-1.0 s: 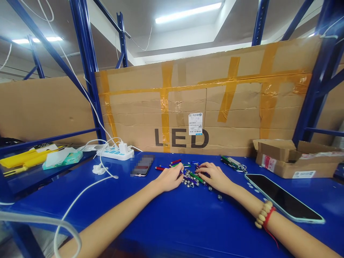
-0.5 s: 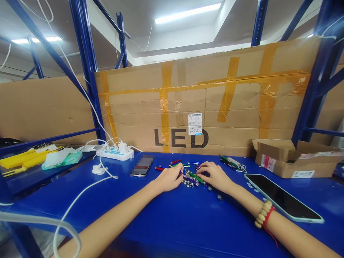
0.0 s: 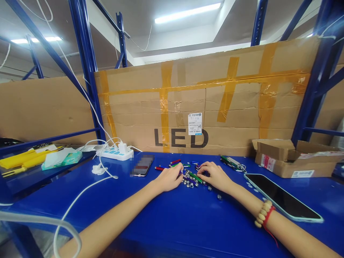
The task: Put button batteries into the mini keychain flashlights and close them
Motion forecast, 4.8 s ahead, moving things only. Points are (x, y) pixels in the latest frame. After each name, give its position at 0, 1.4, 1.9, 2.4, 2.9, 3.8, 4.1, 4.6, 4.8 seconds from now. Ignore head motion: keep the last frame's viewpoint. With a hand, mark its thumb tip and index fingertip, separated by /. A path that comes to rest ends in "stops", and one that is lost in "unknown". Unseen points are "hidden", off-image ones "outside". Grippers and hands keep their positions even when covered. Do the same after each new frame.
left hand: (183, 174)/(182, 174) (183, 174)/(182, 174) (183, 174)/(183, 174) (184, 170)/(182, 170) (188, 175)/(186, 175) (185, 174)/(185, 176) (187, 172)/(183, 172) (190, 178)/(187, 176) (190, 177)/(187, 177)
right hand: (197, 174)/(198, 177) (197, 175)/(196, 176) (197, 175)/(199, 177) (196, 168)/(198, 171) (192, 175)/(183, 174) (187, 176)/(187, 174) (194, 169)/(193, 166) (199, 174)/(198, 174) (199, 174)/(198, 175)

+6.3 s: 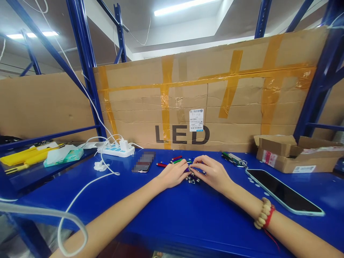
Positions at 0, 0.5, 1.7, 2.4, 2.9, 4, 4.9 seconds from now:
right hand: (194, 166)/(192, 168) (192, 169)/(190, 170) (192, 171)/(189, 169) (192, 171)/(189, 170) (202, 159)/(196, 156) (203, 170)/(200, 167) (202, 171)/(205, 174)

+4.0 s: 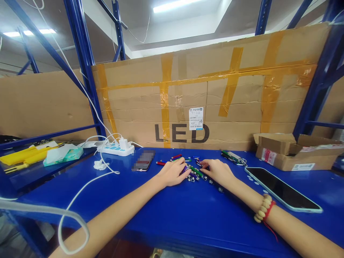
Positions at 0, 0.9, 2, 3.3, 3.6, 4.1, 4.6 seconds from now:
right hand: (202, 169)/(200, 166) (202, 169)/(204, 172) (206, 169)/(202, 168) (205, 169)/(201, 168) (206, 167)/(201, 168) (197, 160)/(194, 160) (190, 166)/(188, 167)

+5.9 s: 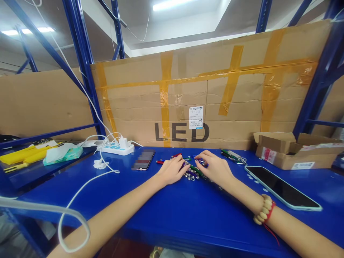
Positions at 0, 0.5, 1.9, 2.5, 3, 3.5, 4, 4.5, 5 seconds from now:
left hand: (189, 165)/(183, 168) (188, 164)/(181, 169) (188, 164)/(182, 168) (189, 164)/(183, 167) (189, 164)/(183, 166) (186, 163)/(186, 165) (189, 166)/(190, 167) (191, 175)/(189, 176) (193, 174)/(191, 176)
right hand: (197, 160)/(195, 161) (203, 161)/(208, 163) (199, 170)/(203, 172) (204, 173)/(204, 171) (209, 161)/(207, 157) (203, 154)/(201, 153) (193, 163)/(188, 162) (193, 170)/(195, 178) (192, 168)/(200, 181)

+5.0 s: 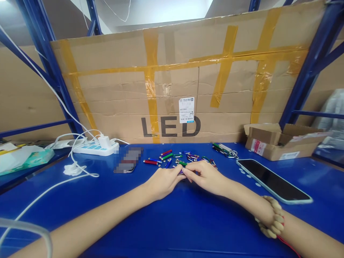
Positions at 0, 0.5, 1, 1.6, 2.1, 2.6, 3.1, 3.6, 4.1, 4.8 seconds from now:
purple mini flashlight: (181, 173) (177, 166) (172, 164) (172, 162) (170, 160) (168, 159) (172, 163) (168, 161) (172, 164) (171, 165)
thin purple stick-shaped part: hidden hidden hidden hidden hidden hidden (183, 161) (181, 163) (183, 173) (183, 170)
left hand: (183, 175)/(181, 177) (181, 167)/(178, 167) (179, 162)/(174, 166) (178, 160)/(175, 165) (177, 155)/(176, 162) (177, 154)/(175, 161) (183, 156)/(178, 165) (183, 157)/(172, 162) (183, 162)/(175, 167) (181, 161)/(174, 166)
right hand: (182, 169)/(192, 183) (188, 156)/(193, 169) (199, 160)/(200, 164) (201, 168)/(198, 168) (200, 170)/(199, 172) (195, 163)/(196, 165) (181, 162)/(184, 162) (180, 166)/(178, 158) (181, 175)/(181, 177) (178, 173)/(178, 174)

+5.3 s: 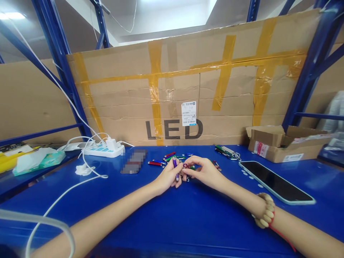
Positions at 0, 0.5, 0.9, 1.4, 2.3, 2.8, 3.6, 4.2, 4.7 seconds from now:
thin purple stick-shaped part: (185, 166) (186, 168) (186, 169) (185, 167) (188, 168) (185, 168) (185, 167) (188, 174) (188, 174)
left hand: (186, 159)/(181, 165) (187, 169)/(186, 168) (188, 168)/(184, 167) (189, 165)/(184, 167) (189, 164)/(181, 169) (184, 165)/(178, 167) (187, 161)/(177, 164) (185, 164)/(177, 166) (184, 163)/(179, 166)
right hand: (183, 168)/(184, 169) (183, 170)/(184, 170) (184, 170)/(185, 169) (182, 168)/(183, 169) (186, 169)/(182, 170) (185, 168)/(181, 168) (187, 167)/(183, 167) (184, 176)/(182, 178) (184, 176)/(187, 182)

